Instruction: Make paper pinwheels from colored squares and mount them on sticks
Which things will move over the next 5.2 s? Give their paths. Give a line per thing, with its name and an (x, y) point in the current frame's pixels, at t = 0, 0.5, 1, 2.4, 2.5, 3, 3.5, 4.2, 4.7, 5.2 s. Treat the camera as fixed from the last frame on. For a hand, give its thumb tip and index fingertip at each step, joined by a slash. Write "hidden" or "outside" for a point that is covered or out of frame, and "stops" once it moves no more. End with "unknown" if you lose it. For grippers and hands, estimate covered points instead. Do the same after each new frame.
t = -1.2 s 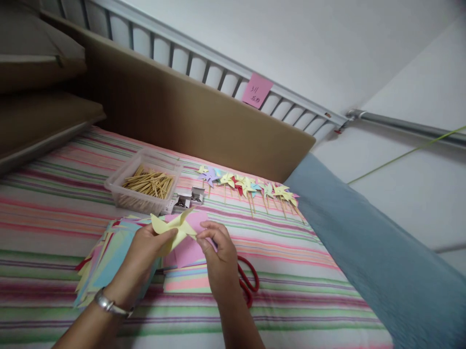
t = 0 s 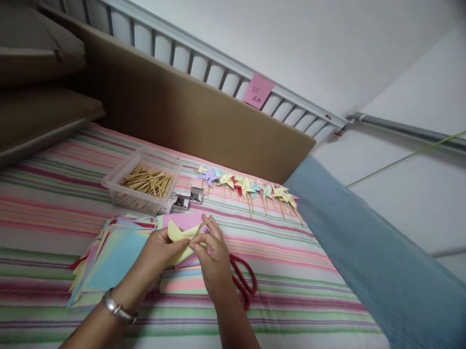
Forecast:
yellow paper pinwheel: (183, 238) (187, 239) (187, 239) (191, 245) (191, 245) (190, 243) (186, 240) (41, 186) (19, 184) (97, 208)
left hand: (194, 238)/(195, 232) (196, 239)/(197, 235) (196, 240)/(197, 236) (202, 243)/(203, 241) (202, 244)/(203, 241) (200, 244)/(200, 237) (194, 242)/(184, 244) (59, 191)/(42, 179) (37, 186)/(14, 178) (101, 204)/(105, 203)
right hand: (194, 244)/(190, 245) (196, 246)/(191, 247) (196, 246)/(194, 247) (199, 245)/(203, 249) (199, 245)/(203, 250) (198, 246)/(201, 240) (202, 246)/(208, 223) (173, 207)/(172, 202) (131, 179)/(127, 178) (164, 175)/(161, 174)

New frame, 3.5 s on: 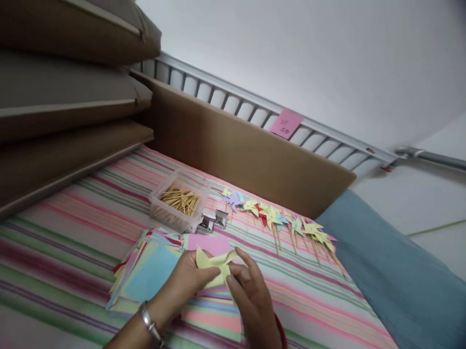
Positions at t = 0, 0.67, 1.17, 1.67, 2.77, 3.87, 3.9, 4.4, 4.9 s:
yellow paper pinwheel: (216, 266) (120, 197) (107, 193) (155, 221) (243, 294) (234, 284) stops
thin wooden stick: hidden hidden hidden (206, 203) (249, 276) (240, 273) stops
left hand: (225, 270)/(214, 270) (128, 202)/(122, 192) (116, 196)/(107, 189) (160, 219)/(160, 218) (240, 287)/(246, 290) (230, 274)/(235, 277) stops
right hand: (232, 276)/(237, 251) (206, 229)/(204, 224) (168, 195)/(166, 194) (204, 198)/(200, 197) (254, 282)/(248, 281) (244, 279)/(238, 280) (244, 279)/(237, 280) (247, 284)/(238, 278) (246, 284)/(237, 280)

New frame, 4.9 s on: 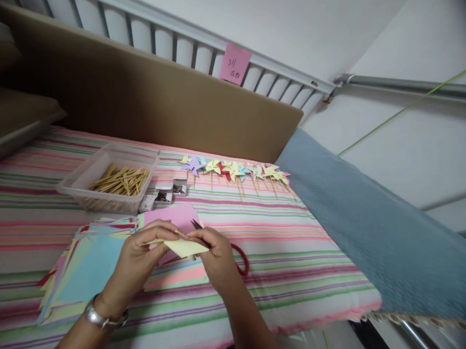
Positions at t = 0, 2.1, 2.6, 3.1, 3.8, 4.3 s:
yellow paper pinwheel: (180, 247) (175, 240) (174, 240) (174, 240) (165, 229) (153, 218)
thin wooden stick: (184, 236) hidden hidden hidden (194, 243) (182, 238)
right hand: (194, 241)/(182, 242) (191, 242)/(178, 237) (191, 244)/(178, 237) (192, 243)/(178, 239) (194, 245)/(181, 245) (191, 248)/(188, 254)

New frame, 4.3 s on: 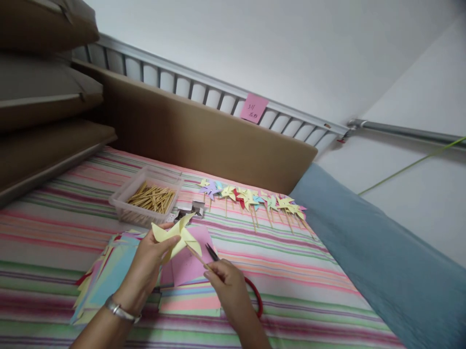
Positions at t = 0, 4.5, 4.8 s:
yellow paper pinwheel: (179, 236) (266, 205) (266, 205)
thin wooden stick: (201, 260) (270, 220) (270, 220)
left hand: (183, 234)/(174, 224) (144, 224)/(151, 223) (172, 240)/(170, 239)
right hand: (208, 272)/(205, 277) (225, 251)/(224, 246) (190, 269)/(186, 257)

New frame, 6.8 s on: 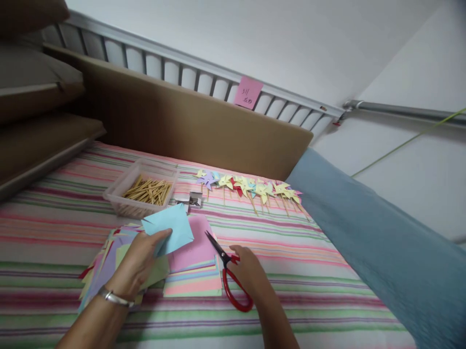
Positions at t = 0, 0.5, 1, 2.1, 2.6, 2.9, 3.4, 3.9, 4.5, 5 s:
light blue paper square: (168, 229) (165, 224) (162, 220) (159, 232) (165, 235) (165, 235) (165, 234) (165, 234) (154, 227) (198, 276)
red-handled scissors: (228, 266) (228, 264) (242, 259) (196, 292) (200, 290) (200, 290) (200, 290) (199, 289) (219, 281) (230, 255)
right hand: (234, 262)/(228, 246) (236, 276)/(230, 251) (240, 262)/(239, 245) (189, 306)/(188, 298) (186, 302)/(187, 293) (184, 302)/(186, 292) (186, 301)/(187, 292) (186, 301)/(187, 293) (212, 295)/(208, 278) (217, 264)/(218, 245)

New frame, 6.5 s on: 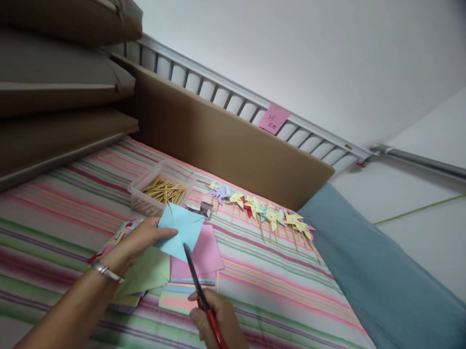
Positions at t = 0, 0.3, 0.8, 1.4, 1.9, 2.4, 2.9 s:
light blue paper square: (179, 232) (181, 236) (182, 236) (172, 227) (199, 286) (207, 259) (169, 241)
red-handled scissors: (203, 300) (202, 302) (201, 300) (203, 307) (231, 287) (232, 274) (203, 302)
left hand: (181, 232)/(182, 232) (184, 235)/(184, 236) (184, 235)/(185, 238) (175, 228)/(175, 228) (200, 281)/(201, 284) (211, 256)/(209, 254) (172, 240)/(175, 232)
right hand: (189, 312)/(188, 302) (188, 312)/(187, 302) (187, 310)/(186, 301) (196, 322)/(194, 304) (215, 286)/(218, 266) (218, 270)/(221, 259) (192, 317)/(189, 301)

